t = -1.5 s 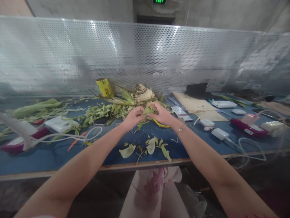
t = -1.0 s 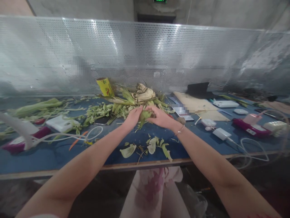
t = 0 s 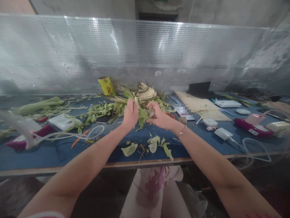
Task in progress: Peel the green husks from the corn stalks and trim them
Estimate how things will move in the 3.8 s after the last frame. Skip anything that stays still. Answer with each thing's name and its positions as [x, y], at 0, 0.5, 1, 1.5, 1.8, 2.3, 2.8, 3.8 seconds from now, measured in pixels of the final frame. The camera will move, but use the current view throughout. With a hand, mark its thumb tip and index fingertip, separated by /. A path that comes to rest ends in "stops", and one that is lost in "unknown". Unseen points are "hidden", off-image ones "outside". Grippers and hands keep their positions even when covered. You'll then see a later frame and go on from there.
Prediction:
left hand: [137, 102]/[135, 107] [136, 100]/[134, 105] [134, 102]/[134, 104] [136, 102]/[135, 107] [146, 106]/[143, 111] [143, 107]/[141, 113] [143, 106]/[142, 114] [145, 107]/[142, 113]
right hand: [147, 121]/[147, 109] [154, 122]/[150, 109] [149, 112]/[154, 105] [146, 110]/[150, 116] [148, 108]/[149, 110] [147, 109]/[148, 113] [152, 105]/[151, 109] [152, 107]/[150, 109]

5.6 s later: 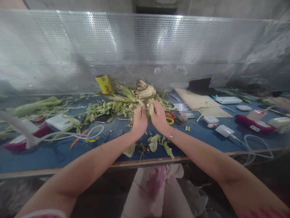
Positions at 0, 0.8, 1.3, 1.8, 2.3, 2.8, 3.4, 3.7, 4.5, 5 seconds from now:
left hand: [145, 107]/[144, 113] [145, 106]/[143, 113] [145, 106]/[143, 113] [145, 106]/[142, 113] [144, 105]/[142, 112] [146, 115]/[150, 112] [153, 115]/[151, 112] stops
right hand: [150, 105]/[148, 107] [152, 103]/[151, 105] [152, 103]/[152, 106] [152, 103]/[153, 107] [153, 101]/[155, 105] [158, 99]/[157, 103] [154, 103]/[155, 106] [157, 101]/[156, 103] [157, 99]/[159, 102] [153, 101]/[155, 103]

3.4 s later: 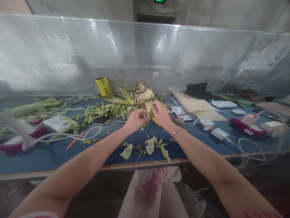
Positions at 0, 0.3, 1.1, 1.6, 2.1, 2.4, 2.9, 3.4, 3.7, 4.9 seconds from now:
green corn husk bundle: [149, 110] [149, 111] [150, 113] [142, 111] [142, 111] [146, 113] [146, 114] [143, 114] [143, 115] [146, 118]
right hand: [152, 106]/[152, 109] [154, 104]/[154, 106] [155, 102]/[157, 105] [150, 104]/[152, 106] [154, 103]/[155, 105] [153, 104]/[155, 105] [152, 106]/[153, 106] [149, 112]/[147, 112] [145, 115]/[145, 113] [143, 114]/[141, 106]

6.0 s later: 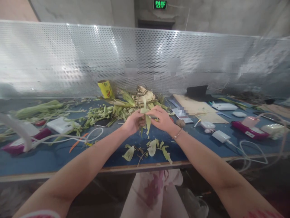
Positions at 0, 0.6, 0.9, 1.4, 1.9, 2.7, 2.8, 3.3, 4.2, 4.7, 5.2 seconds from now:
left hand: [145, 114]/[143, 115] [148, 113]/[147, 114] [150, 115]/[148, 115] [145, 113]/[144, 115] [144, 114]/[143, 116] [148, 120]/[146, 121] [149, 120]/[146, 121] [149, 115]/[145, 122] [147, 115]/[148, 119] [147, 116]/[149, 118] [144, 113]/[144, 115]
right hand: [150, 118]/[146, 115] [149, 111]/[154, 118] [147, 113]/[151, 116] [151, 111]/[148, 112] [152, 110]/[156, 116] [148, 114]/[148, 116] [147, 115]/[148, 118] [152, 108]/[149, 116] [150, 112]/[144, 111] [147, 120]/[138, 115] [147, 116]/[146, 113]

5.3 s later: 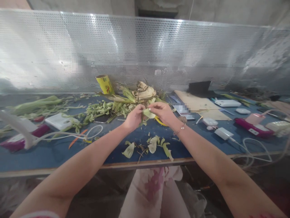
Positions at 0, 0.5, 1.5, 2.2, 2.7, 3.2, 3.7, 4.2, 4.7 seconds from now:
left hand: [143, 111]/[144, 111] [143, 117]/[144, 111] [143, 117]/[144, 110] [142, 117]/[145, 110] [146, 111]/[144, 113] [147, 111]/[147, 111] [145, 110]/[145, 110] stops
right hand: [149, 110]/[148, 108] [150, 109]/[151, 107] [149, 111]/[149, 110] [148, 111]/[150, 111] [151, 109]/[152, 107] [150, 110]/[148, 110] [149, 107]/[147, 108] [152, 106]/[149, 105] [155, 104]/[147, 101]

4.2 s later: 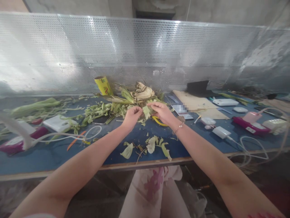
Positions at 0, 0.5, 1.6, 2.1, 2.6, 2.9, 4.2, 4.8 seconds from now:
left hand: [144, 110]/[142, 112] [142, 109]/[138, 111] [133, 106]/[131, 106] [140, 107]/[138, 110] [138, 106]/[137, 113] [137, 105]/[136, 110] [132, 104]/[134, 108] [139, 105]/[140, 112]
right hand: [150, 106]/[147, 105] [152, 105]/[145, 101] [147, 113]/[146, 96] [147, 111]/[143, 108] [144, 112]/[140, 109] [146, 113]/[140, 108] [149, 106]/[151, 110] [148, 108]/[150, 114]

